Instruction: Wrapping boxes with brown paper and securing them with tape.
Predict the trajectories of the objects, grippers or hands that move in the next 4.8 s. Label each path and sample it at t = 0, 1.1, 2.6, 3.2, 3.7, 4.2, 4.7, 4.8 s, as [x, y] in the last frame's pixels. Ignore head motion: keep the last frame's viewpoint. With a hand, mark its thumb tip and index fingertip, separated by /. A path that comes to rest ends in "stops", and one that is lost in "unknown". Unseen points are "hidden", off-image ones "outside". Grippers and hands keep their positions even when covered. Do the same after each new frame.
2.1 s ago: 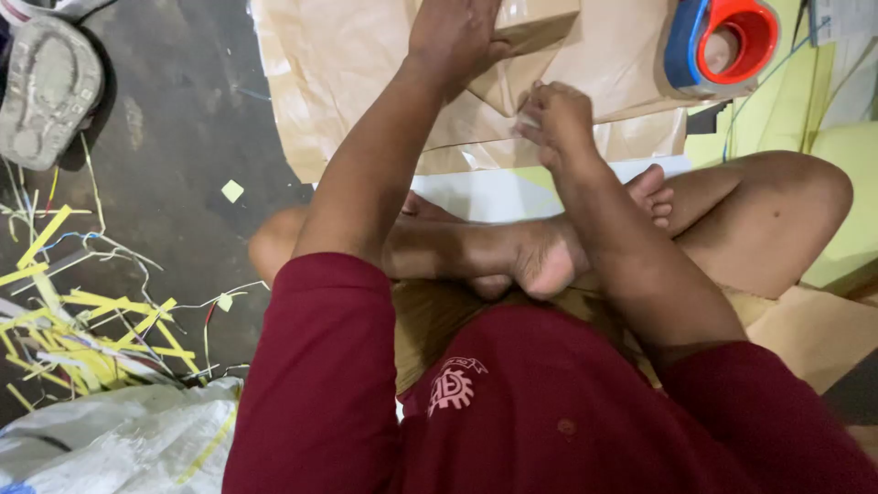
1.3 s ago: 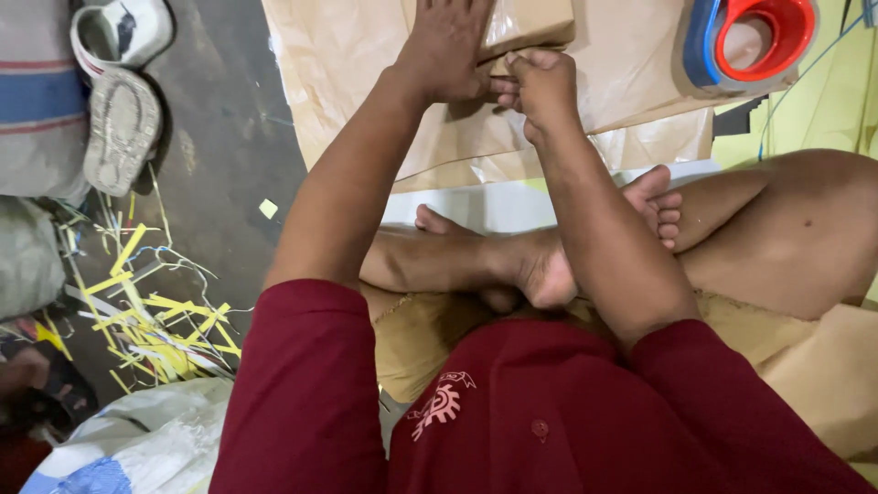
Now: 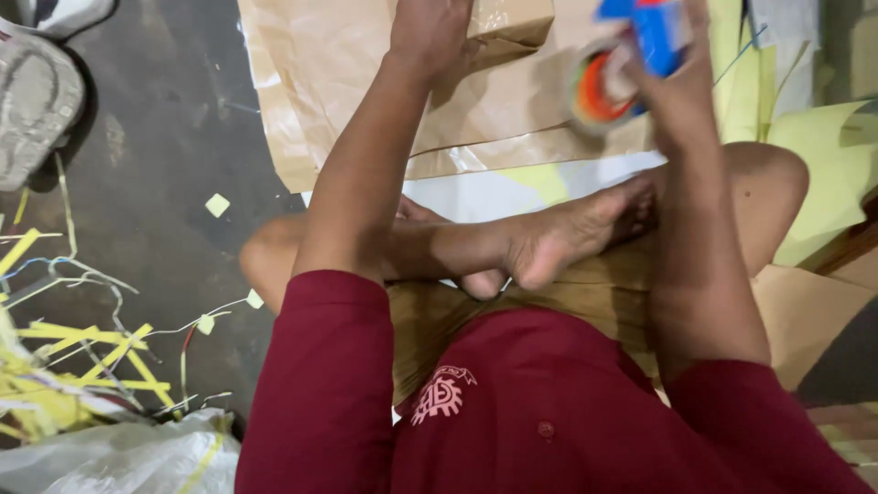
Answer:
brown paper-wrapped box: [505, 25] [488, 24] hidden [462, 35] [462, 35] [462, 35] [473, 19] [475, 15]
red and blue tape dispenser: [624, 62] [494, 108] [564, 115] [484, 160] [479, 101] [482, 94] [584, 39] [591, 33]
left hand: [476, 50]/[464, 2] [448, 78]/outside unknown
right hand: [628, 70]/[664, 18] [484, 101]/[469, 102] [585, 114]/[567, 74] [501, 200]/[470, 128] [480, 159]/[450, 109] [493, 135]/[449, 99] [573, 97]/[564, 44] [574, 88]/[567, 35]

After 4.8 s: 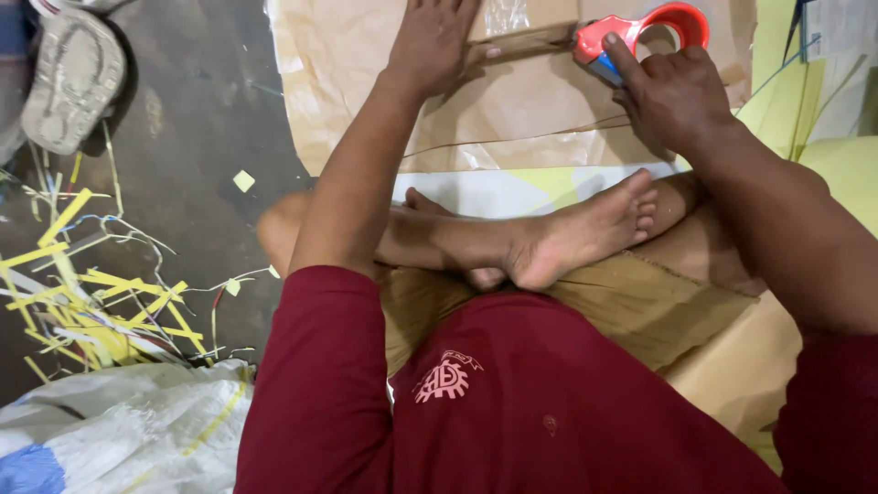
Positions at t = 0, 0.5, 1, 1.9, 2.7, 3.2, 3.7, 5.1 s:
brown paper-wrapped box: [519, 22] outside outside outside stops
red and blue tape dispenser: [642, 41] [682, 2] outside [734, 2] stops
Gisentro sticker label: hidden hidden hidden hidden [587, 22] [551, 37] [628, 9] [582, 61]
yellow label backing sheet: hidden hidden hidden hidden [587, 22] [551, 37] [628, 9] [584, 61]
left hand: [501, 55]/outside [544, 36]/outside outside [613, 74]/[603, 16] [557, 120]/[558, 117] [530, 128]/[532, 128] [581, 141]/[578, 135] [528, 110]/[525, 103]
right hand: [618, 98]/[615, 42] [658, 62]/[652, 3] [675, 2]/outside outside [609, 93]/[609, 72] [558, 120]/[575, 73] [582, 145]/[597, 96] [614, 80]/[620, 67]

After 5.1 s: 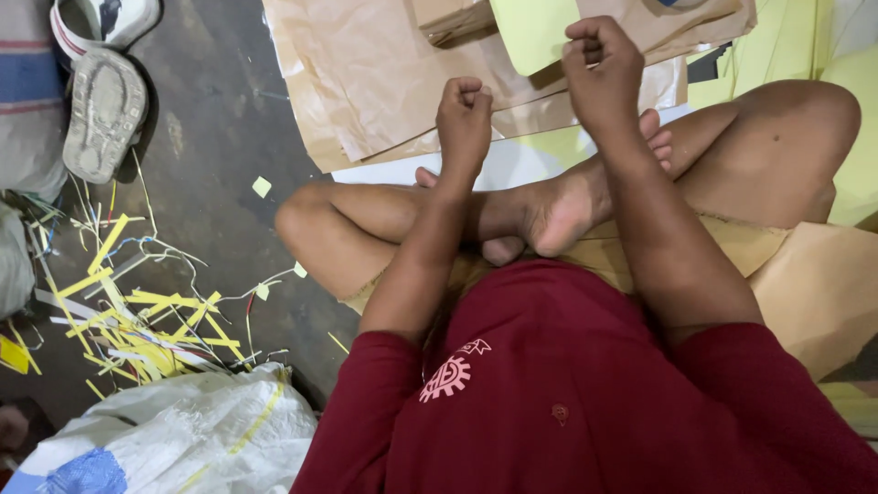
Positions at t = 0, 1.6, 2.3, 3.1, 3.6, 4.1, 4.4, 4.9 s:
Gisentro sticker label: [535, 30] [535, 163] outside outside outside outside outside outside
left hand: [491, 88]/[487, 82] [498, 159]/[503, 151] [448, 106]/[461, 107] outside outside outside outside outside

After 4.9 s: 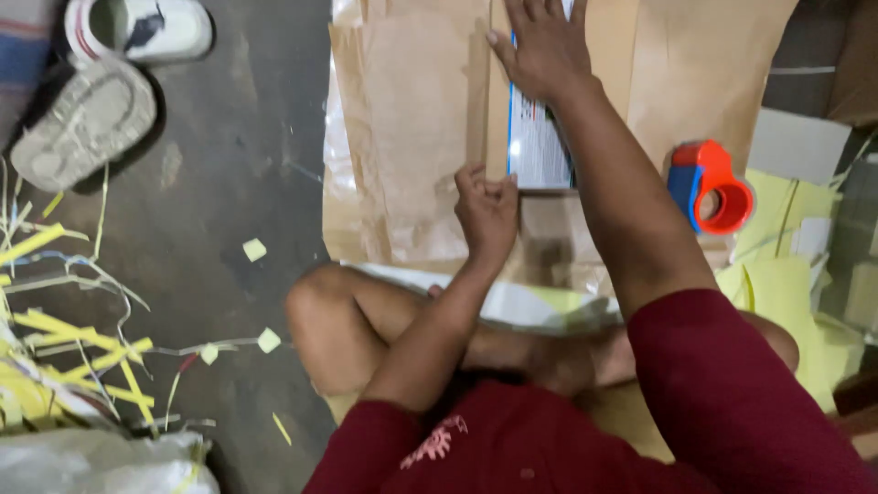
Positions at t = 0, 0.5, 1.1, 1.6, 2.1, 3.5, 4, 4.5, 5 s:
brown paper-wrapped box: [551, 93] [551, 93] [564, 100] [575, 108] [579, 114] hidden outside hidden hidden
red and blue tape dispenser: [709, 189] [709, 189] [709, 189] [709, 189] [709, 189] [709, 189] [709, 189] [697, 136] [770, 164]
Gisentro sticker label: [539, 107] [553, 107] [550, 103] [558, 112] [577, 112] hidden hidden hidden hidden
large brown wrapping paper sheet: [480, 130] [480, 130] [480, 130] [480, 130] [480, 130] [480, 130] [480, 130] [480, 130] [538, 110]
left hand: [513, 175]/[484, 164] [490, 186]/[468, 174] [511, 165]/[485, 145] [518, 157]/[495, 119] [526, 158]/[513, 98] [712, 238]/[721, 265] [566, 235]/[550, 240] [480, 240]/[470, 206] [475, 214]/[479, 189]
right hand: [491, 31]/outside [513, 220]/[528, 165] [534, 36]/outside [681, 113]/[630, 106] [652, 137]/[628, 124] unknown

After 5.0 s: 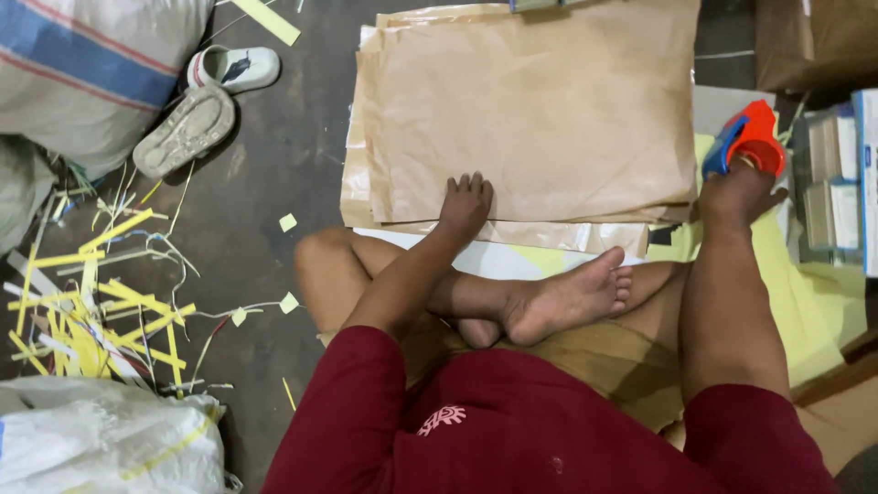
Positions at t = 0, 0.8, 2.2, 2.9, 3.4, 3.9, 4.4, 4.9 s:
red and blue tape dispenser: [745, 144] [729, 217] stops
large brown wrapping paper sheet: [532, 117] [534, 128] [538, 161] stops
banded stack of printed labels: outside outside hidden outside [556, 35] [525, 149] [518, 199] [521, 194]
left hand: [479, 199]/[483, 178] [451, 221]/[450, 198] unknown
right hand: [716, 172]/[731, 159] [605, 211]/[616, 182] [565, 155]/[568, 148] [592, 121]/[594, 113] [592, 41]/[558, 44] [534, 202]/[557, 121] [547, 254]/[569, 163] [554, 245]/[606, 184]

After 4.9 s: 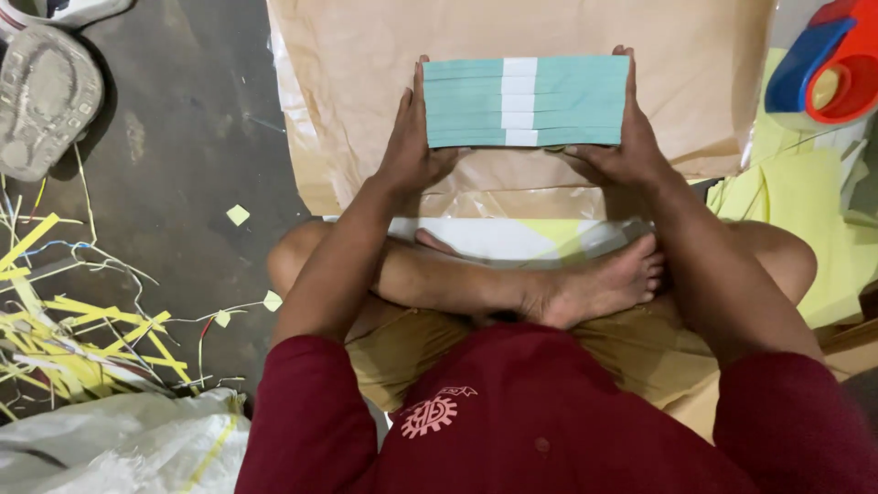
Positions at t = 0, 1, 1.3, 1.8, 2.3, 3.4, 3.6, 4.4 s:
banded stack of printed labels: [523, 102] [501, 114] [498, 89] [493, 41] [492, 48] [477, 127] [477, 127] [460, 78]
left hand: [467, 151]/[416, 70] [441, 158]/[398, 64] [408, 109]/outside outside outside [440, 155]/[436, 109] [427, 123]/[427, 90] [414, 129]/[425, 126]
right hand: [567, 152]/[634, 58] [562, 161]/[590, 73] [547, 196]/[571, 117] [463, 159]/[463, 144] [469, 152]/[467, 139] [499, 157]/[488, 156] [538, 150]/[546, 132] [493, 90]/[510, 44]

